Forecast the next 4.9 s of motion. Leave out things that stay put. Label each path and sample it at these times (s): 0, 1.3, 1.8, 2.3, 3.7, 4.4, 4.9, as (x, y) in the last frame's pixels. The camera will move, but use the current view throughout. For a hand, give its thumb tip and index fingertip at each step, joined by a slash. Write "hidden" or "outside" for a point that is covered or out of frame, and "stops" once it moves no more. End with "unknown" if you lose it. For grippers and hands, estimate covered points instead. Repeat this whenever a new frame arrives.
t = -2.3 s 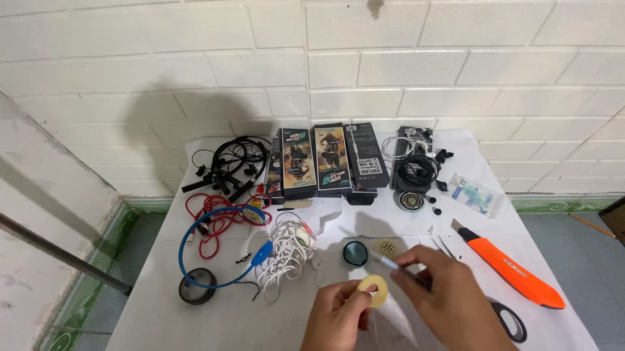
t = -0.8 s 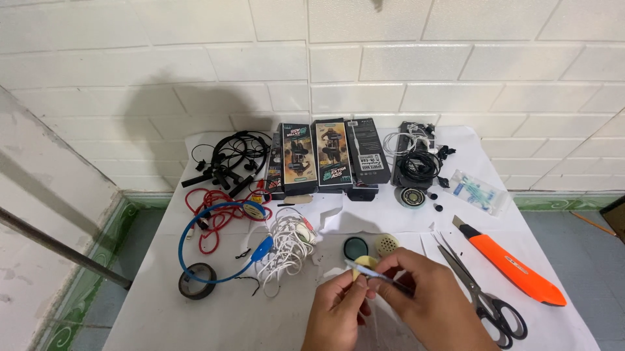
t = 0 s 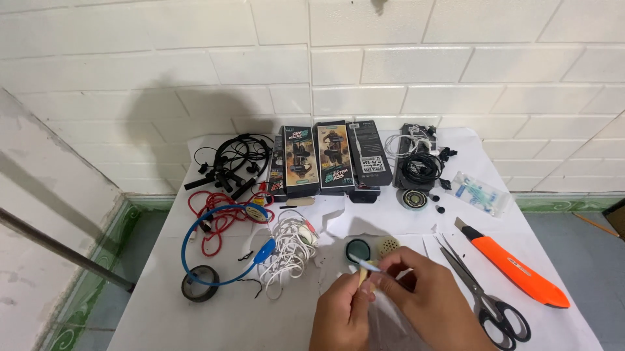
yellow foam ring: (363, 277) (357, 276) (358, 274) (355, 274) (345, 262) (360, 272) (376, 283)
light blue craft knife: (374, 269) (370, 273) (395, 259) (376, 275) (372, 279) (380, 271) (412, 259)
left hand: (366, 283)/(374, 284) (348, 267)/(361, 257) (345, 266)/(363, 259) (345, 266)/(360, 256) (334, 265)/(351, 253) (350, 271)/(364, 258) (386, 291)/(366, 244)
right hand: (377, 277)/(379, 277) (371, 282)/(370, 272) (393, 262)/(395, 257) (374, 285)/(376, 279) (370, 286)/(368, 278) (377, 276)/(375, 273) (378, 269)/(375, 268)

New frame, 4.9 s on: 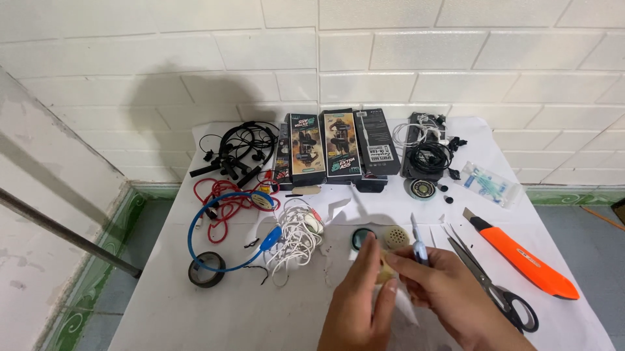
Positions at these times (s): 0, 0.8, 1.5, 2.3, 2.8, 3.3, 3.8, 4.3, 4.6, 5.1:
yellow foam ring: (384, 273) (365, 263) (364, 257) (365, 260) (369, 261) (368, 261) (367, 259) (363, 261) (369, 258) (392, 247)
light blue craft knife: (420, 250) (385, 268) (391, 260) (390, 261) (396, 254) (402, 256) (399, 260) (395, 273) (398, 258) (415, 249)
left hand: (394, 281)/(374, 234) (360, 262)/(365, 241) (359, 263)/(362, 238) (358, 269)/(364, 247) (360, 268)/(367, 245) (362, 269)/(367, 247) (360, 266)/(363, 241) (356, 265)/(362, 243) (361, 267)/(362, 242) (363, 271)/(365, 250)
right hand: (386, 259)/(382, 258) (384, 279)/(367, 249) (388, 268)/(378, 255) (389, 272)/(376, 254) (398, 259)/(387, 248) (401, 261)/(392, 249) (405, 267)/(389, 253) (404, 277)/(388, 273) (402, 266)/(392, 254) (415, 255)/(411, 246)

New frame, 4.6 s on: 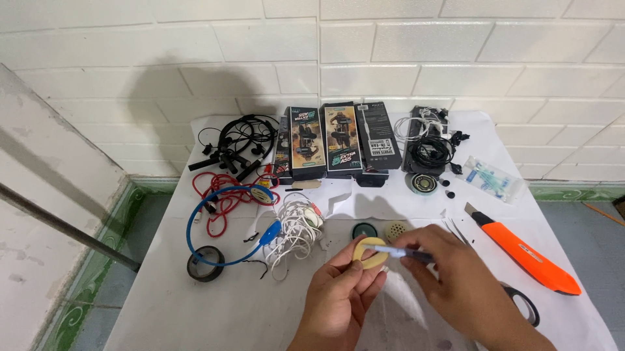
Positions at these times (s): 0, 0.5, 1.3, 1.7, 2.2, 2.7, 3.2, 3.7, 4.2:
yellow foam ring: (370, 253) (394, 242) (386, 268) (393, 258) (393, 257) (392, 273) (397, 252) (380, 262) (382, 267)
light blue craft knife: (400, 253) (418, 244) (392, 261) (443, 234) (429, 231) (416, 229) stops
round blue earcup housing: (364, 231) (364, 231) (364, 231) (364, 231) (364, 231) (370, 259) (374, 262) (376, 271) (377, 273)
left hand: (362, 261)/(364, 236) (365, 266)/(366, 244) (376, 264)/(381, 257) (393, 283)/(395, 268) (386, 294)/(380, 261) (369, 273)/(367, 254) (379, 290)/(365, 274) (378, 284)/(368, 235) (380, 289)/(372, 238)
right hand: (404, 260)/(394, 248) (417, 249)/(413, 241) (405, 267)/(386, 260) (455, 247)/(445, 221) (441, 260)/(424, 239) (400, 267)/(405, 264) (404, 247)/(405, 242) (392, 262)/(387, 256) (393, 267)/(390, 261)

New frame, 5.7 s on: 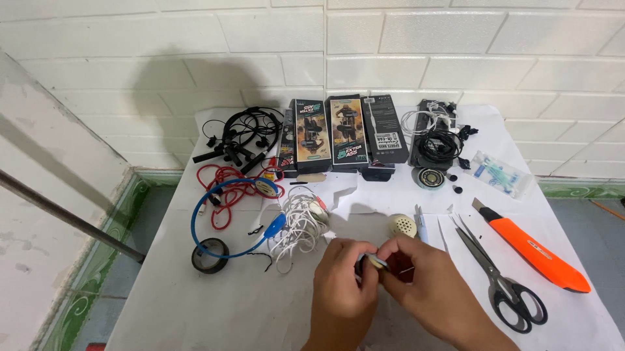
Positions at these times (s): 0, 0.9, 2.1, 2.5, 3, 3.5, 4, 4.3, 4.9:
round blue earcup housing: (371, 265) (374, 255) (377, 257) (381, 259) (380, 259) (384, 263) (381, 262) (376, 263) (382, 267)
left hand: (366, 264)/(375, 249) (365, 254)/(373, 234) (374, 257)/(375, 248) (375, 259)/(374, 237) (379, 257)/(372, 239) (377, 268)/(365, 278) (372, 270)/(374, 251) (371, 264)/(366, 265) (372, 270)/(357, 283)
right hand: (385, 275)/(378, 270) (384, 255)/(387, 257) (387, 266)/(387, 250) (390, 260)/(391, 253) (389, 260)/(391, 247) (385, 264)/(385, 251) (385, 269)/(387, 254) stops

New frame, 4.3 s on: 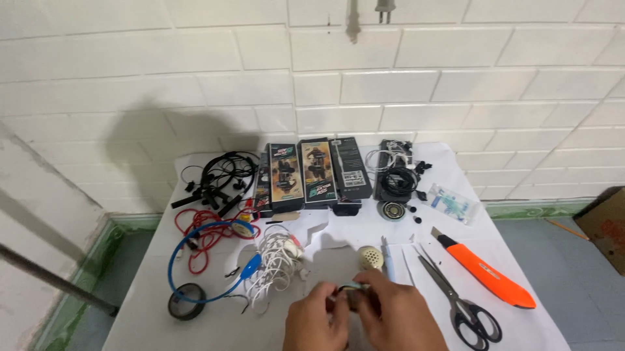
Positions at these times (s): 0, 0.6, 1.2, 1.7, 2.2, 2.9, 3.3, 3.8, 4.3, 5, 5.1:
yellow foam ring: hidden hidden hidden (341, 286) (335, 280) (339, 287) (341, 290) (333, 284) (339, 305) hidden hidden
round blue earcup housing: (351, 294) (357, 299) (341, 299) (341, 288) (335, 282) (353, 291) (340, 290) (334, 285) (340, 305) (339, 313) (334, 314)
cream perforated speaker driver: (370, 258) (370, 258) (370, 258) (373, 268) (375, 276) hidden hidden (369, 278) (351, 289) (340, 308) (335, 309)
left hand: (345, 296)/(342, 298) (347, 302)/(334, 317) (341, 301)/(333, 300) (336, 286)/(343, 284) (336, 280)/(339, 275) (345, 292)/(343, 276) (333, 283)/(337, 281) (328, 283)/(332, 268) (328, 278)/(338, 264) (318, 275)/(333, 257) (314, 277)/(329, 257)
right hand: (356, 297)/(355, 279) (357, 301)/(356, 283) (353, 305)/(344, 297) (375, 282)/(367, 253) (370, 282)/(365, 270) (361, 294)/(361, 292) (360, 284)/(358, 276) (373, 266)/(360, 259) (357, 286)/(350, 278) (344, 302)/(343, 300) (339, 306)/(343, 302)

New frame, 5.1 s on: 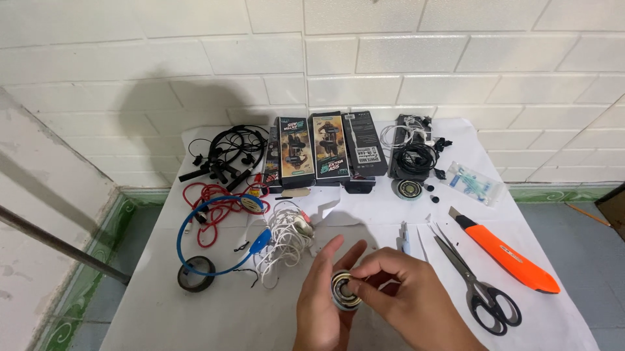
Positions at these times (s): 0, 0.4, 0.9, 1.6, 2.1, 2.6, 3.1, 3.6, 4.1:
round blue earcup housing: (345, 293) (351, 274) (360, 277) (353, 269) (351, 270) (351, 274) (360, 283) (360, 280) (368, 305)
cream perforated speaker driver: (346, 289) (353, 276) (362, 279) (353, 270) (353, 272) (352, 276) (361, 284) (358, 281) (366, 305)
left hand: (324, 256)/(340, 236) (357, 263)/(364, 255) (370, 276)/(370, 261) (357, 260)/(351, 261) (361, 264)/(353, 276) (358, 265)/(362, 276) (374, 278)/(367, 286) (369, 281)/(364, 286) (379, 312)/(381, 308)
right hand: (350, 285)/(355, 282) (365, 275)/(361, 264) (375, 272)/(371, 276) (371, 276)/(365, 268) (373, 268)/(365, 276) (373, 269)/(370, 273) (379, 272)/(374, 279) (378, 267)/(384, 280) (382, 303)/(376, 304)

